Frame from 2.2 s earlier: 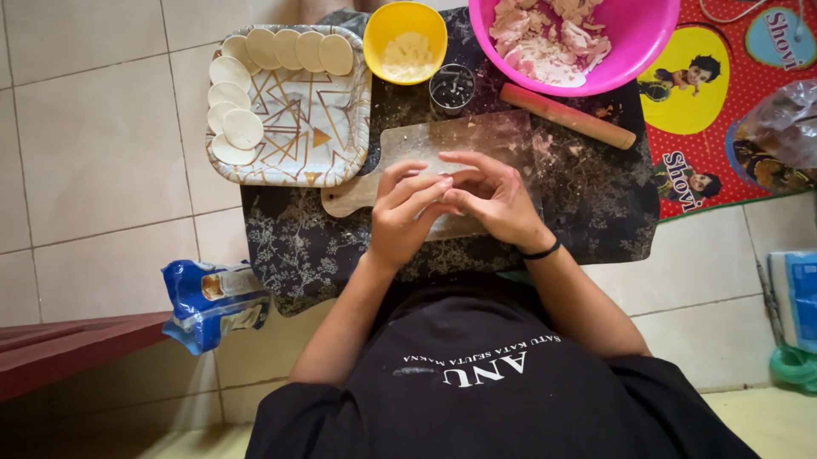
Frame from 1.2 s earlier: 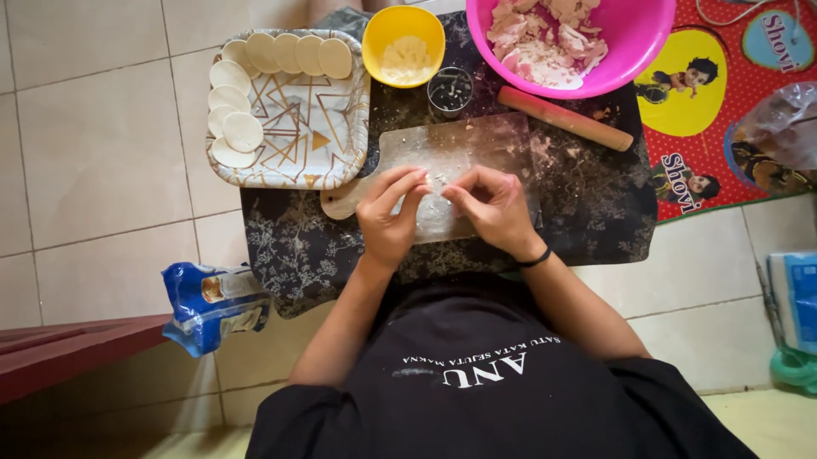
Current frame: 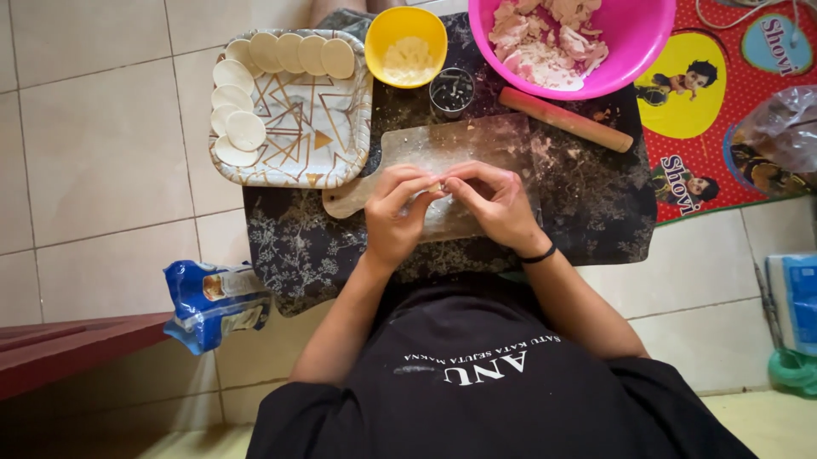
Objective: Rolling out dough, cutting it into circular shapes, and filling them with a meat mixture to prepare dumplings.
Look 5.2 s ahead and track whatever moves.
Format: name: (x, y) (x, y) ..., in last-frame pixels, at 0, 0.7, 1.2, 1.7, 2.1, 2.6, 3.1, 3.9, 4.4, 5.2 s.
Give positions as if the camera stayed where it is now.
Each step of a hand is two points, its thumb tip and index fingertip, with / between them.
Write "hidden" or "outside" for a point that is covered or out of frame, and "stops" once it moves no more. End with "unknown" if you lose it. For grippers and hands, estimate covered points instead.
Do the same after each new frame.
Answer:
small piece of white dough: (437, 187) (433, 177) (435, 178) (433, 174) (435, 183) (443, 184) (440, 172) (445, 181) stops
left hand: (447, 190)/(439, 177) (441, 183)/(434, 163) (439, 186)/(434, 170) (436, 180)/(430, 163) (441, 189)/(430, 176) (446, 189)/(440, 181) (445, 182)/(443, 163) (450, 186)/(449, 173) (443, 177)/(446, 163) (453, 186)/(450, 176)
right hand: (445, 185)/(441, 184) (439, 193)/(435, 176) (445, 190)/(432, 183) (435, 200)/(434, 166) (433, 203)/(434, 173) (440, 199)/(439, 168) (441, 188)/(446, 157) (448, 189)/(449, 179) (444, 193)/(447, 157) (438, 206)/(435, 167)

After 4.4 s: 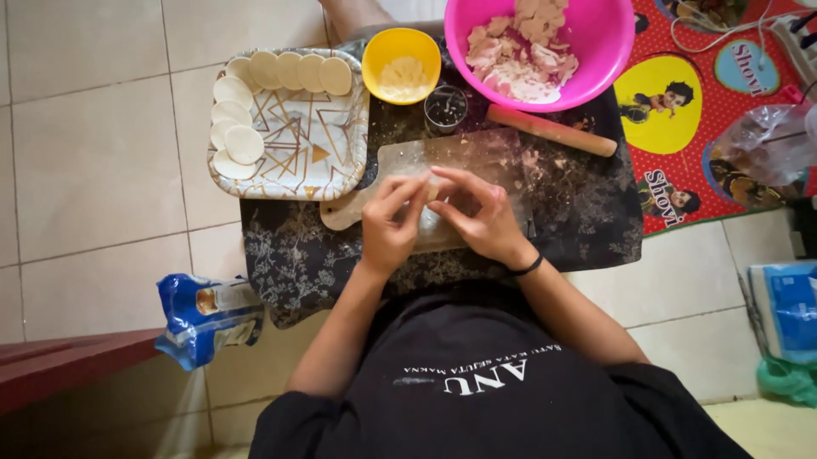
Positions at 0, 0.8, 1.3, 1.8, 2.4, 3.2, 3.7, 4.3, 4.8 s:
left hand: (428, 192)/(430, 179) (438, 200)/(435, 191) (432, 199)/(422, 186) (429, 197)/(426, 192) (437, 204)/(432, 203) (437, 210)/(431, 202) (440, 188)/(434, 176) (444, 199)/(435, 193) (433, 187)/(429, 176)
right hand: (430, 207)/(431, 172) (425, 220)/(420, 182) (430, 209)/(436, 157) (431, 207)/(430, 174) (429, 219)/(430, 185) (430, 212)/(432, 173) (437, 203)/(442, 169) (441, 203)/(440, 191) (436, 200)/(443, 171)

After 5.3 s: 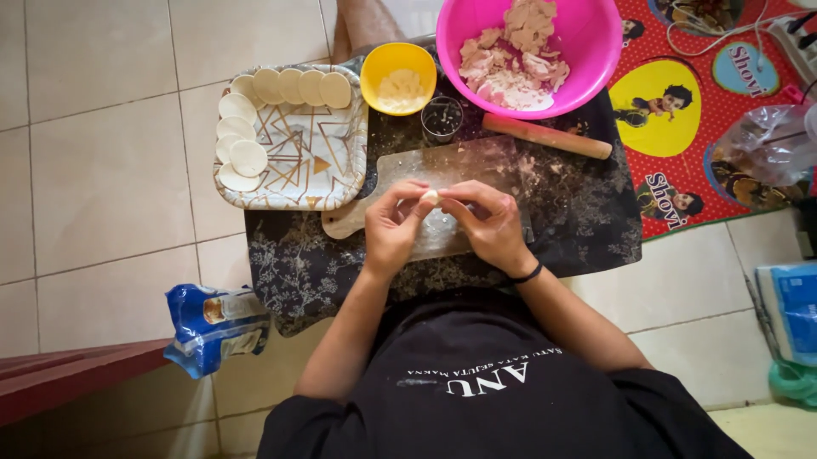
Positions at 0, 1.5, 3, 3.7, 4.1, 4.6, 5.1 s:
right hand: (438, 204)/(438, 195) (430, 220)/(433, 184) (432, 218)/(429, 173) (437, 219)/(436, 171) (441, 217)/(439, 172) (442, 213)/(444, 168) (442, 214)/(448, 170)

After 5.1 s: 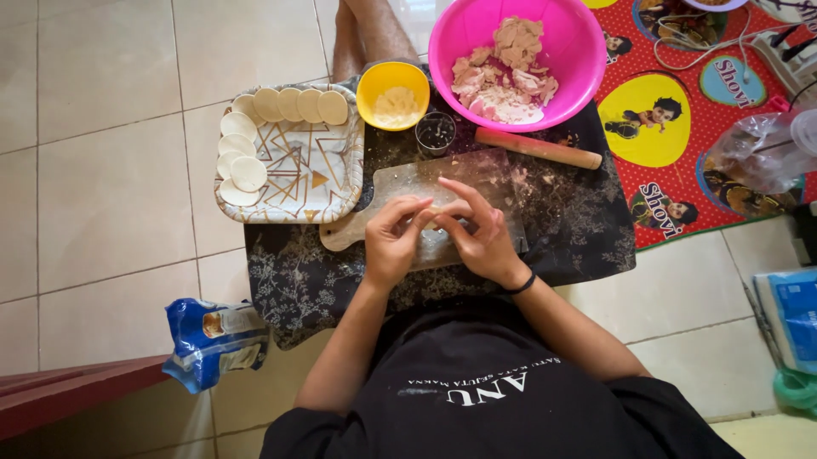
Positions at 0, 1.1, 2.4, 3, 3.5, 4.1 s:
right hand: (434, 221)/(438, 178) (424, 233)/(425, 182) (429, 230)/(421, 181) (426, 219)/(434, 173) stops

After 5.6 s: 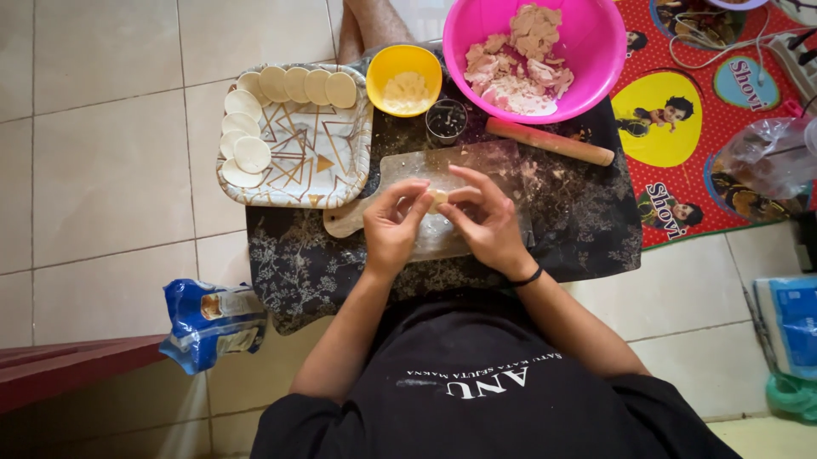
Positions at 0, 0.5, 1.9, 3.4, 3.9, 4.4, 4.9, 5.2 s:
right hand: (437, 211)/(446, 170) (440, 207)/(441, 197) (433, 210)/(434, 189) (443, 204)/(446, 191) (437, 211)/(440, 178) stops

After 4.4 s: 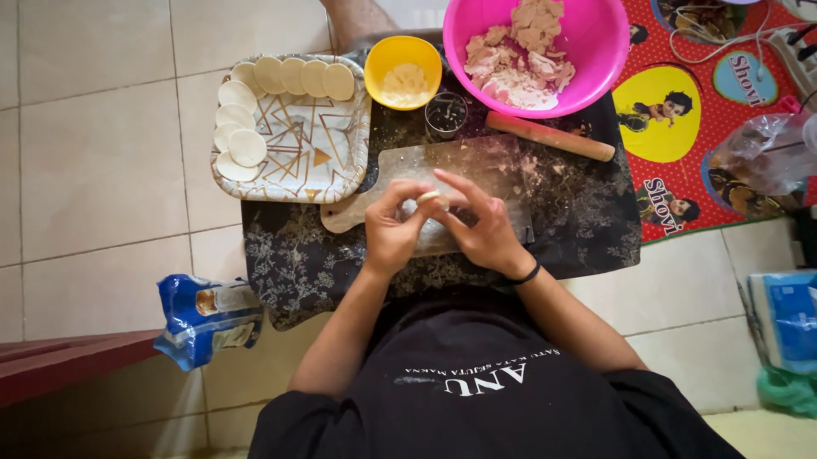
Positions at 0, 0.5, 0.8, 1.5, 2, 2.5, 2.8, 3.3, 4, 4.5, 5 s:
right hand: (431, 217)/(435, 170) (433, 214)/(436, 169) (435, 211)/(439, 169) (434, 209)/(436, 167) (430, 217)/(430, 171) (435, 211)/(438, 169) (434, 217)/(435, 167) (433, 212)/(440, 166) (433, 210)/(433, 187) (439, 203)/(448, 163) (430, 214)/(439, 165)

